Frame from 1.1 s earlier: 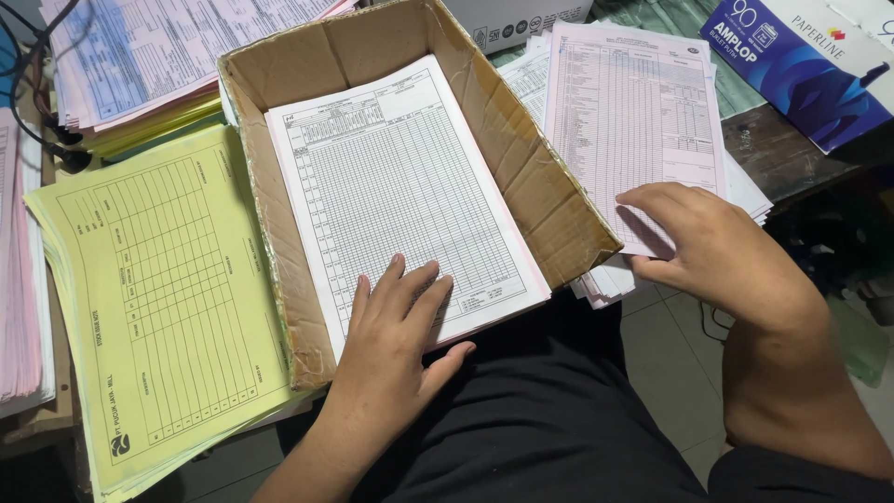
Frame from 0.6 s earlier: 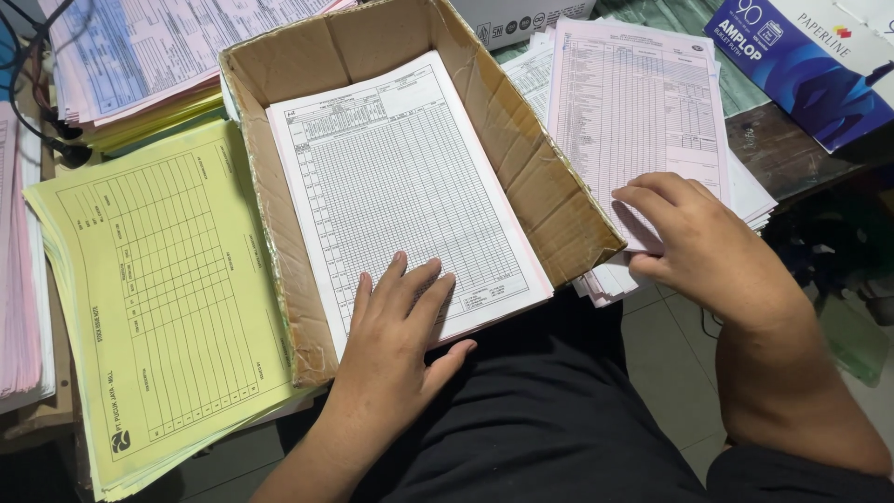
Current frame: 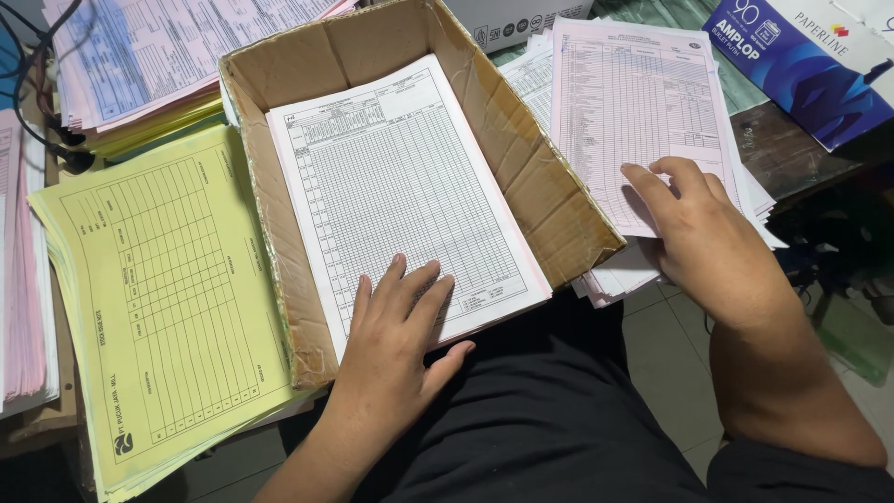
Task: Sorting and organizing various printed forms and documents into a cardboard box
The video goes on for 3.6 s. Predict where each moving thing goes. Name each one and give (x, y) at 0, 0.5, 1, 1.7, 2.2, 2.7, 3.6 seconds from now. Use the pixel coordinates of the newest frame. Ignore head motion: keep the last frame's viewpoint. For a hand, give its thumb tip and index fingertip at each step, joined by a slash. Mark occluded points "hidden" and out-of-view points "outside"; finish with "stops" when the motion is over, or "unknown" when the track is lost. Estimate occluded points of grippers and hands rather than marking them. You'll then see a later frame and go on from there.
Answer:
bunch of pink printed forms: (643, 129) (618, 122) (658, 104) (648, 105) (577, 135) (445, 191) (362, 168)
left hand: (470, 348)/(450, 283) (469, 348)/(450, 284) (469, 348)/(450, 287) (485, 351)/(451, 286) (460, 473)/(445, 330) (137, 149)/(353, 151) (273, 206)/(266, 105)
right hand: (674, 241)/(632, 170) (702, 209)/(672, 160) (738, 162)/(713, 161) (724, 150)/(726, 108) unknown

